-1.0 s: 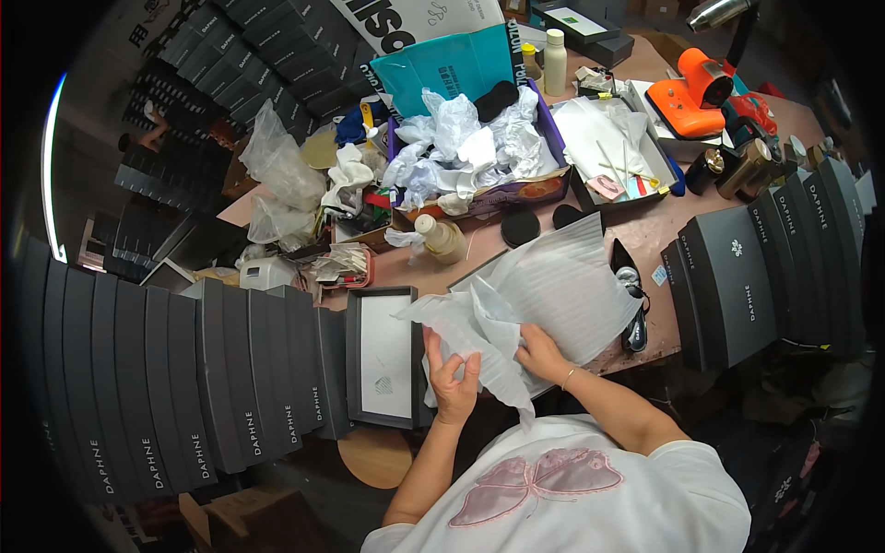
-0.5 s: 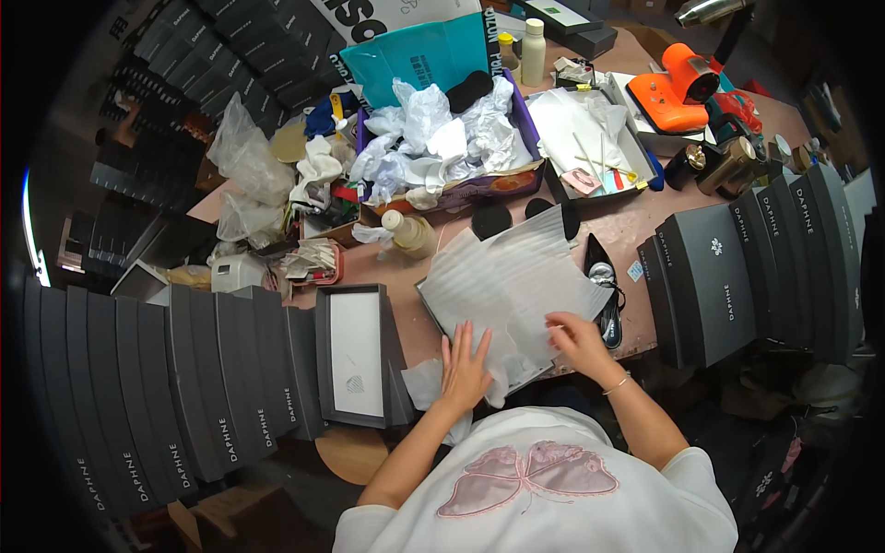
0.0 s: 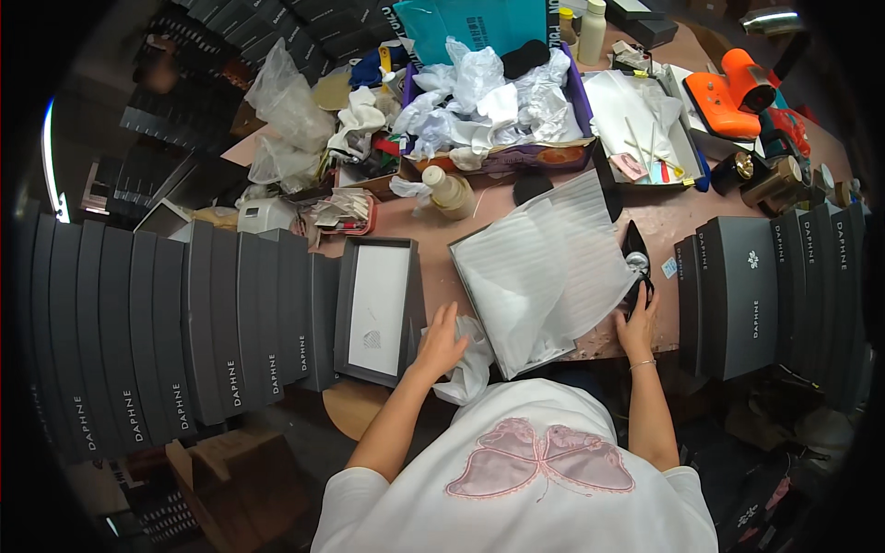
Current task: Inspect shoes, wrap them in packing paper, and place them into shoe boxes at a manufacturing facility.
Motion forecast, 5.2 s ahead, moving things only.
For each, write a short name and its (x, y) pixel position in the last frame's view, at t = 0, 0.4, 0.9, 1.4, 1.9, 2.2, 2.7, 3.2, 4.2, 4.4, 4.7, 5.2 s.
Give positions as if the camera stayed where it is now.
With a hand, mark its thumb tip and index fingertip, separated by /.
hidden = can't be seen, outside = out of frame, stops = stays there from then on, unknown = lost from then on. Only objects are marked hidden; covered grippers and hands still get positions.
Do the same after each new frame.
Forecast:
black patent high-heeled shoe: (636, 271) (678, 265) (608, 274) (670, 336) (668, 438) (691, 455) (668, 452) (648, 448) hidden hidden hidden hidden
white fabric shoe bag: (467, 362) (452, 394) (527, 367) (619, 325) (584, 416) (626, 402) (620, 413) (638, 430) (496, 368) (466, 375) (501, 348) (520, 276)
striped white packing sheet: (549, 270) (529, 272) (481, 293) (540, 266) (540, 266) (540, 266) (540, 266) (540, 266) (540, 266) (540, 266) (540, 266) (557, 293)
left hand: (469, 328)/(461, 308) (469, 336)/(472, 327) (477, 347)/(484, 342) (582, 363)/(590, 352) (590, 404)/(596, 396) (602, 381)/(603, 375) (640, 455)/(649, 447) (639, 448)/(642, 440) (506, 417)/(488, 373) (420, 424)/(377, 363) (473, 334)/(451, 288) (534, 290)/(509, 278)
right hand: (623, 314)/(645, 281) (663, 305)/(676, 278) (611, 345)/(620, 300) (660, 410)/(664, 359) (684, 489)/(674, 452) (695, 500)/(687, 464) (631, 452)/(625, 433) (670, 445)/(656, 452) (516, 441)/(505, 423) (502, 434)/(488, 421) (529, 421)/(531, 357) (524, 334)/(538, 300)

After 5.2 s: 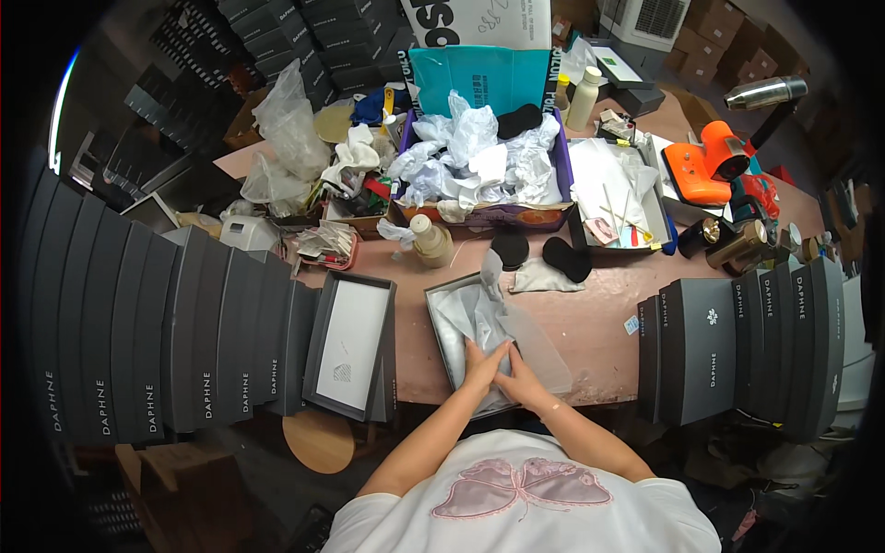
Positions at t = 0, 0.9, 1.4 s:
striped white packing sheet: (526, 343) (457, 343) (457, 343)
dark gray shoe box lid: (350, 344) (350, 344) (533, 308)
left hand: (503, 339)/(479, 325) (425, 366)/(389, 343) (497, 375)/(509, 358)
right hand: (490, 379)/(505, 349) (521, 351)/(526, 320) (587, 316)/(562, 307)

